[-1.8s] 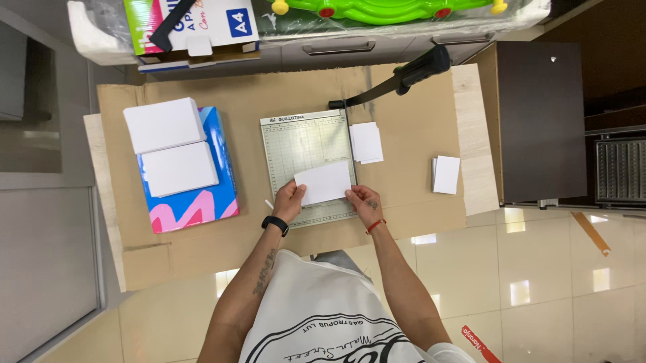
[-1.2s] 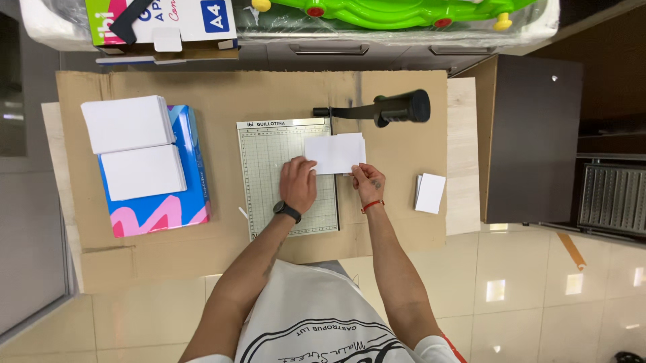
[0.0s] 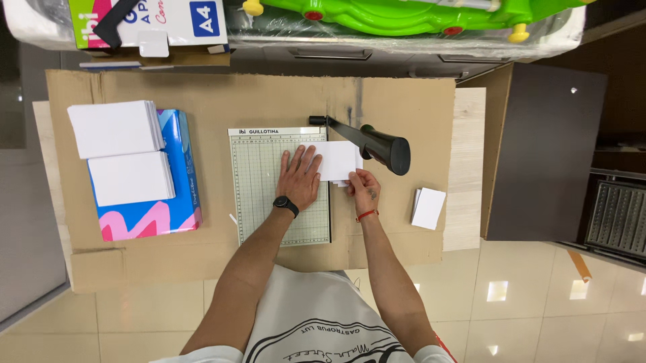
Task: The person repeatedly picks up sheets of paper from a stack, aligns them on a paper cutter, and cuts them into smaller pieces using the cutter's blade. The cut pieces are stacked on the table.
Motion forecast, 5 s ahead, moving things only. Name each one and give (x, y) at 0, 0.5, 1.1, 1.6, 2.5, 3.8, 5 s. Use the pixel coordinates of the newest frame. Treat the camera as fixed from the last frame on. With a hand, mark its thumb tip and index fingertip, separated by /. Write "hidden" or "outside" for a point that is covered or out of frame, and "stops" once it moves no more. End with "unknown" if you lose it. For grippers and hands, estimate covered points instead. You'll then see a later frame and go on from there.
black paper cutter blade arm: (367, 141) (367, 141) (343, 205) (335, 193) (358, 209) (363, 118) (363, 118)
small pile of cut white paper: (350, 171) (350, 171) (350, 171) (350, 171) (350, 171) (348, 161) (365, 262)
left hand: (320, 172)/(322, 156) (323, 172)/(326, 153) (327, 170)/(326, 148) (325, 169)/(326, 149) (325, 171)/(325, 147) (331, 165)/(323, 148) (345, 260)/(345, 226)
right hand: (350, 172)/(351, 170) (351, 172)/(368, 156) (342, 259)/(356, 270) (332, 261)/(340, 273) (395, 239)/(343, 248) (361, 176)/(364, 177) (367, 270)/(370, 266)

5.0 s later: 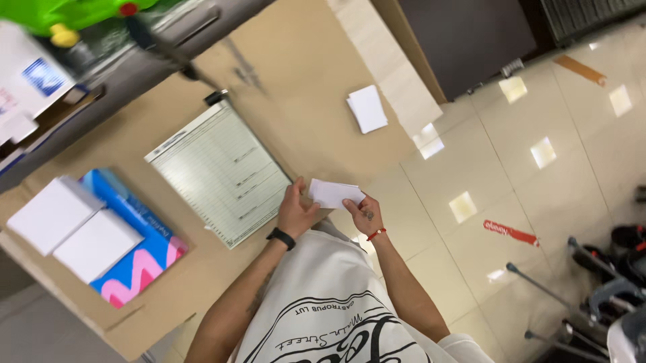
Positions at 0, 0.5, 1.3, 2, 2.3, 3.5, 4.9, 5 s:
small pile of cut white paper: (335, 195) (243, 190) (238, 192) (233, 195) (236, 197) hidden hidden hidden
stack of cut white paper: (367, 109) (367, 109) (367, 109) (367, 109) (367, 109) (366, 111) (283, 181) (253, 183)
left hand: (318, 204)/(300, 177) (233, 197)/(234, 187) (232, 196)/(237, 186) (230, 194)/(236, 186) (235, 198)/(239, 188) (352, 105)/(353, 96) (272, 190)/(268, 176) (241, 192)/(238, 177)
right hand: (348, 201)/(349, 197) (260, 187)/(250, 176) (254, 187)/(246, 182) (244, 192)/(241, 183) (250, 190)/(240, 186) (373, 121)/(372, 131) (290, 185)/(288, 169) (261, 185)/(256, 173)

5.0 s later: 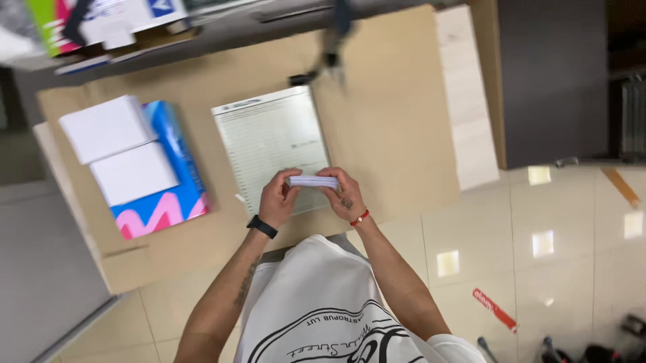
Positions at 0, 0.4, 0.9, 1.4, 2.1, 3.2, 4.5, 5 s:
stack of cut white paper: (313, 182) (280, 171) (279, 170) (285, 172) (377, 182) (440, 155) (430, 155) (430, 155)
left hand: (296, 184)/(300, 170) (271, 173)/(273, 158) (273, 172)/(274, 157) (280, 176)/(283, 160) (331, 188)/(326, 175) (329, 193)/(329, 188) (189, 234)/(190, 228) (184, 233)/(185, 226)
right hand: (319, 186)/(320, 174) (292, 173)/(290, 161) (298, 176)/(295, 155) (296, 177)/(295, 161) (383, 188)/(385, 188) (441, 164)/(439, 176) (174, 186)/(159, 173) (164, 185)/(150, 169)

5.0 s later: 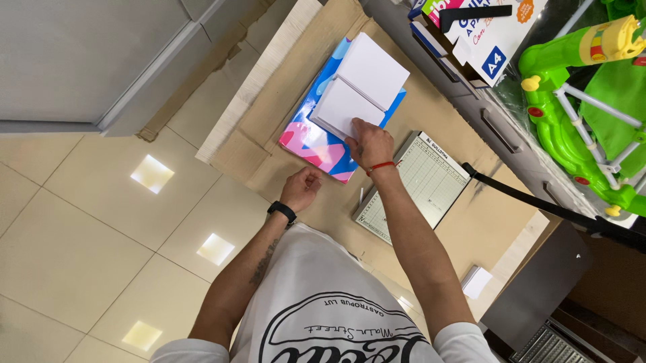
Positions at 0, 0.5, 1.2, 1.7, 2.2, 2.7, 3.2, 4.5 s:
black paper cutter blade arm: (563, 213) (563, 213) (563, 213) (563, 213) (563, 213) (563, 213) (563, 213) (431, 233)
white paper sheet: (348, 110) (379, 137) (399, 220) (407, 217) (448, 204) (446, 200) (447, 201) (455, 208)
left hand: (318, 181)/(321, 175) (344, 180)/(346, 171) (391, 202)/(394, 203) (397, 199)/(397, 203) (439, 201)/(445, 194) (443, 206)/(449, 192) (444, 208)/(449, 193) (446, 212)/(453, 198)
right hand: (350, 139)/(354, 119) (381, 161)/(383, 156) (403, 229)/(409, 228) (421, 231)/(421, 231) (453, 217)/(451, 216) (453, 213)/(451, 213) (457, 214)/(453, 215) (393, 282)/(394, 287)

